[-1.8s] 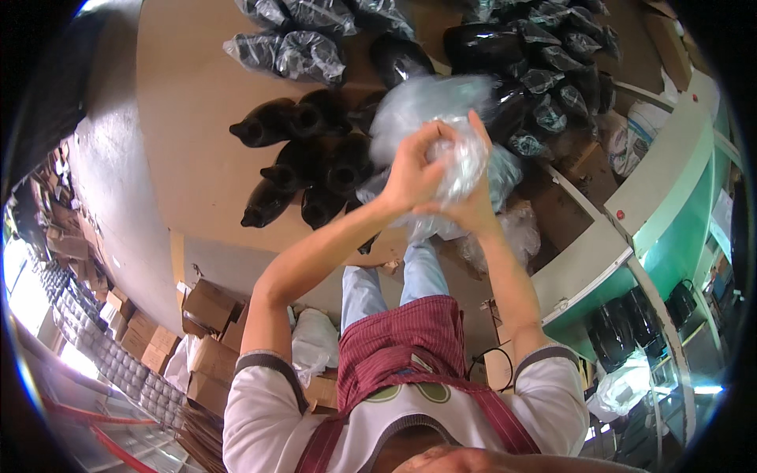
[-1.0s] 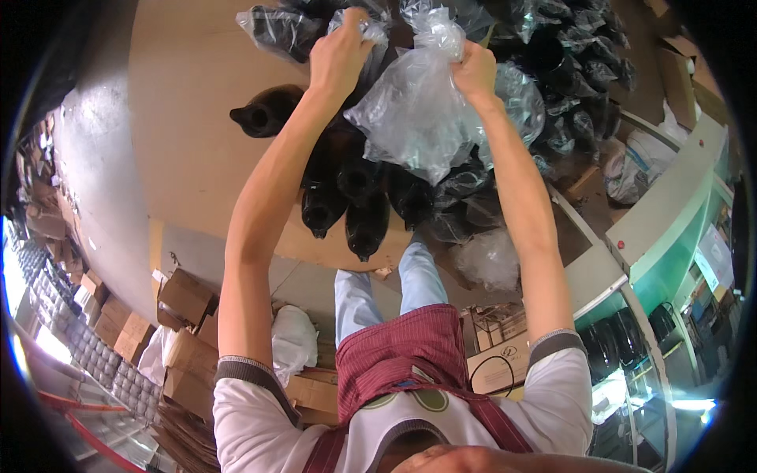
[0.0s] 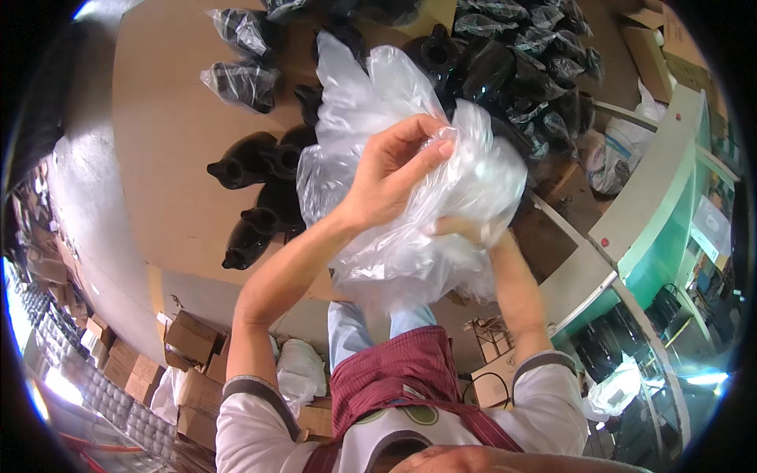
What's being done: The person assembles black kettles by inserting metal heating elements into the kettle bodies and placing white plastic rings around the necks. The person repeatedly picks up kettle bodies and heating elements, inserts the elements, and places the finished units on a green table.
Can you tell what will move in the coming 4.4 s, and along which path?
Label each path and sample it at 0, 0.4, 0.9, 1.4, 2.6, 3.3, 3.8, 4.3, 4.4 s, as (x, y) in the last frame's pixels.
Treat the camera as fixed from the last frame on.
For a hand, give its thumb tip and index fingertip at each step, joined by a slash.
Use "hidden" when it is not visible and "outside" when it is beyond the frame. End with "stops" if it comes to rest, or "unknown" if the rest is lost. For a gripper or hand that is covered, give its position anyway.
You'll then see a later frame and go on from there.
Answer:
bundle of clear plastic bags: (426, 213) (422, 196) (409, 220) (397, 228) (339, 250) (389, 259) (418, 342) (485, 271) (479, 270)
clear plastic bag: (287, 7) (287, 7) (326, 43) (385, 109) hidden hidden hidden hidden hidden
clear plastic bag: (240, 85) (240, 85) (240, 85) (240, 85) (276, 193) hidden hidden hidden hidden
clear plastic bag: (240, 31) (240, 31) (240, 31) (240, 31) hidden (291, 26) hidden hidden hidden
left hand: (446, 156)/(451, 148) (381, 29)/(366, 0) outside (413, 193)/(411, 194) (342, 136)/(355, 120) (293, 103)/(299, 99) (408, 324)/(413, 313) (364, 316)/(363, 312) (361, 322)/(362, 320)
right hand: (436, 174)/(431, 150) (451, 210)/(456, 184) (444, 249)/(450, 224) (410, 212)/(417, 167) (376, 233)/(393, 180) (437, 243)/(423, 203) (442, 341)/(438, 323) (493, 273)/(499, 278) (483, 257)/(491, 260)

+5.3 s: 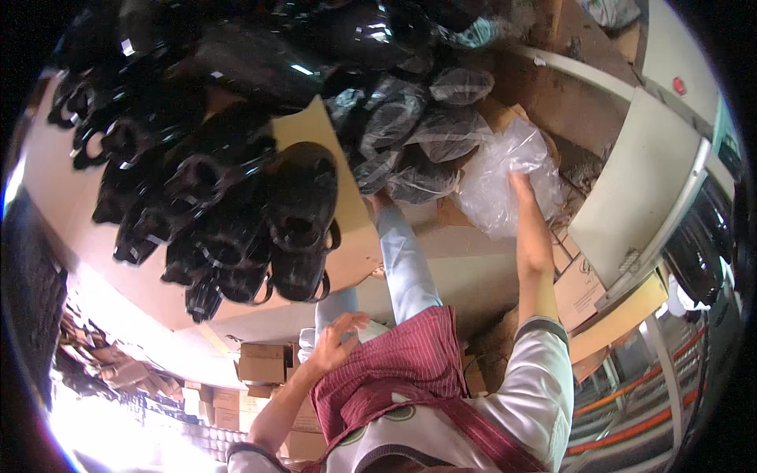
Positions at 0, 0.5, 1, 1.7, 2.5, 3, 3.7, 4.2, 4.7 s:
pair of black kettle bodies: (378, 30) (378, 30) outside (572, 360) (701, 259) (696, 249) stops
pair of black kettle bodies: (260, 65) (260, 65) (260, 65) outside hidden hidden hidden hidden hidden
bunch of black kettle bodies: hidden hidden hidden hidden outside outside outside (240, 6) hidden
left hand: (351, 338)/(363, 317) (363, 331)/(364, 311) (310, 78)/(303, 25) outside unknown
right hand: (501, 156)/(511, 150) (529, 165)/(559, 166) (399, 22)/outside (548, 379)/(580, 345) (675, 265)/(676, 272) (679, 273)/(684, 289) outside outside (562, 302)/(536, 294)

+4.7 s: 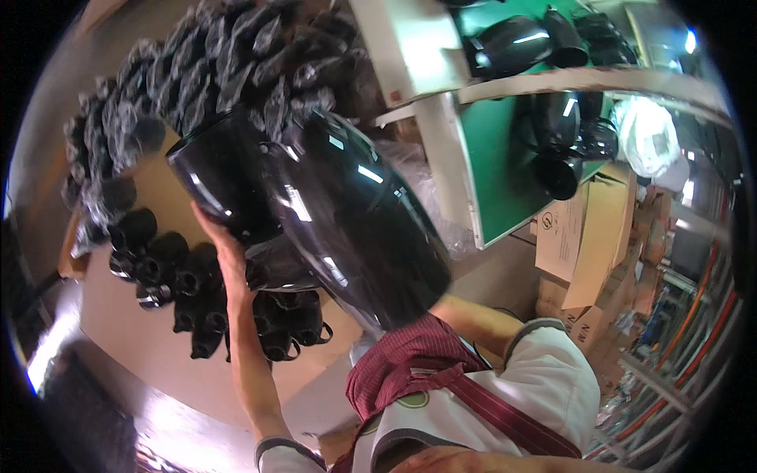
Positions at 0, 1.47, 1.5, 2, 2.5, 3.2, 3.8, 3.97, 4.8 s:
bunch of black kettle bodies: (307, 213) (509, 56) (509, 56) hidden hidden hidden hidden hidden hidden
bunch of black kettle bodies: (245, 354) (245, 354) (245, 354) (245, 354) (262, 363) (279, 368) (343, 398) (371, 398) (366, 322)
bunch of black kettle bodies: (290, 322) (290, 322) (290, 322) (290, 322) (256, 305) (292, 278) (345, 269) (368, 266) (486, 324)
left hand: (244, 226)/(193, 201) (252, 304)/(235, 292) (246, 322)/(229, 312) (291, 343)/(264, 367) (274, 360)/(248, 362) (296, 365)/(273, 363) (356, 406)/(331, 396) (362, 401)/(346, 381) (362, 330)/(336, 317)
right hand: (394, 259)/(392, 265) (352, 292)/(351, 259) (337, 299)/(329, 267) (296, 277)/(250, 296) (273, 282)/(262, 317) (316, 273)/(293, 276) (378, 275)/(360, 248) (401, 280)/(389, 248) (501, 336)/(510, 313)

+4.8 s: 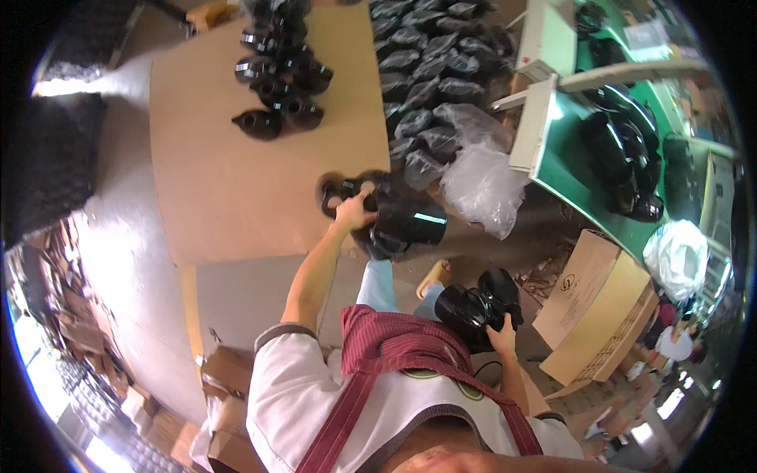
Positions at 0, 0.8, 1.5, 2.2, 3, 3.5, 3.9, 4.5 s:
bunch of black kettle bodies: (388, 213) (570, 240) (631, 149) (613, 172) (641, 200) stops
bunch of black kettle bodies: (479, 307) (604, 284) (649, 178) (640, 183) (644, 195) stops
shiny silver flask insert: hidden (602, 343) (602, 343) (602, 343) (602, 343) (593, 337) (598, 343) (652, 304)
left hand: (379, 216)/(366, 193) (580, 244)/(584, 204) (638, 165)/(642, 128) (612, 208)/(615, 157) (650, 206)/(651, 186) (623, 247)/(615, 225) (682, 257)/(682, 257) (686, 272)/(686, 272)
right hand: (487, 326)/(507, 311) (595, 306)/(614, 296) (641, 204)/(658, 192) (640, 206)/(645, 189) (640, 262)/(644, 265) (594, 330)/(593, 337) (596, 340)/(599, 350) (651, 322)/(647, 313)

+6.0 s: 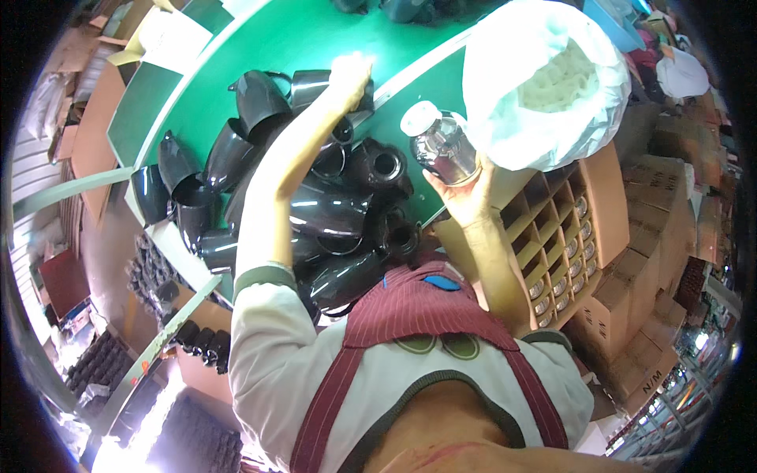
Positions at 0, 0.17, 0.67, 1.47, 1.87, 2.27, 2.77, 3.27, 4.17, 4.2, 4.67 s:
shiny silver flask insert: (442, 145) (447, 142) (428, 123) (387, 86) (377, 9) (367, 6) stops
black kettle body: (325, 92) (328, 89) (404, 123) (433, 112) (364, 20) (364, 11) (372, 14) stops
shiny silver flask insert: hidden hidden hidden hidden hidden hidden (570, 255) (571, 247) (543, 280) (539, 278) (488, 223)
white plastic ring: hidden hidden hidden hidden (346, 84) (349, 164) (397, 200) (444, 233) (494, 236) (487, 235) (434, 176)
left hand: (366, 78)/(363, 66) (366, 83)/(363, 63) (396, 163)/(330, 70) (423, 145)/(374, 62) (332, 39)/(350, 58) (327, 137)/(350, 119) (403, 185)/(406, 169) (450, 224)/(448, 204) (487, 246)/(496, 216) (482, 245)/(491, 214) (435, 202)/(431, 159)
right hand: (487, 149)/(458, 135) (490, 144)/(460, 128) (479, 139)/(445, 122) (494, 147)/(479, 119) (374, 48)/(377, 28) (364, 37)/(366, 12) (562, 246)/(572, 253) (576, 234)/(588, 229) (518, 292)/(564, 240) (514, 290)/(563, 237) (471, 246)/(526, 197)

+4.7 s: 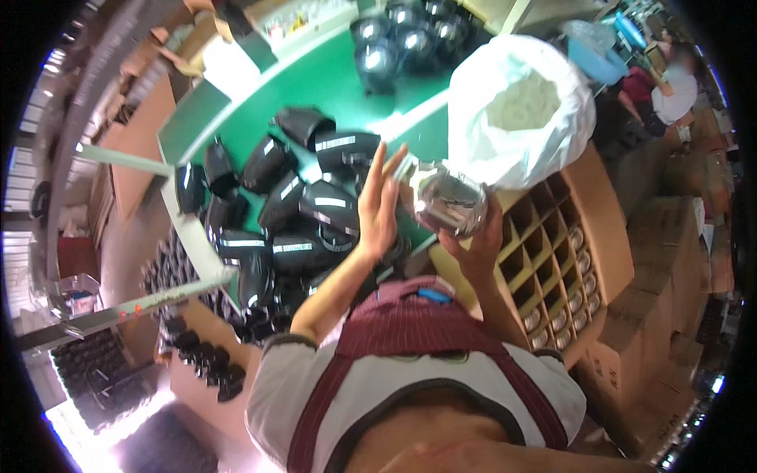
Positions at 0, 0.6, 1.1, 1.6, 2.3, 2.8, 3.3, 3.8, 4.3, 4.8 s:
shiny silver flask insert: (444, 197) (454, 186) (455, 197) (450, 209) (425, 197) (355, 90) (317, 42) (335, 46) stops
white plastic ring: (405, 169) (440, 161) (437, 170) (432, 185) hidden hidden hidden hidden hidden hidden
black kettle body: (347, 151) (344, 148) (324, 141) (370, 154) (430, 200) (392, 134) (317, 51) (338, 57) stops
left hand: (401, 183)/(399, 153) (377, 161)/(370, 119) (337, 129)/(335, 118) (313, 175)/(290, 133) (426, 256)/(407, 207) (357, 155)/(337, 134) (302, 124)/(286, 115) (343, 149)/(344, 141) (491, 121)/(484, 106) (463, 108)/(462, 91)
right hand: (440, 232)/(485, 185) (489, 197)/(465, 180) (488, 204)/(469, 186) (483, 211)/(457, 195) (452, 222)/(441, 192) (436, 169)/(438, 143) (329, 62)/(325, 51) (348, 119)/(347, 103) (544, 273)/(555, 270) (554, 227)/(573, 225)

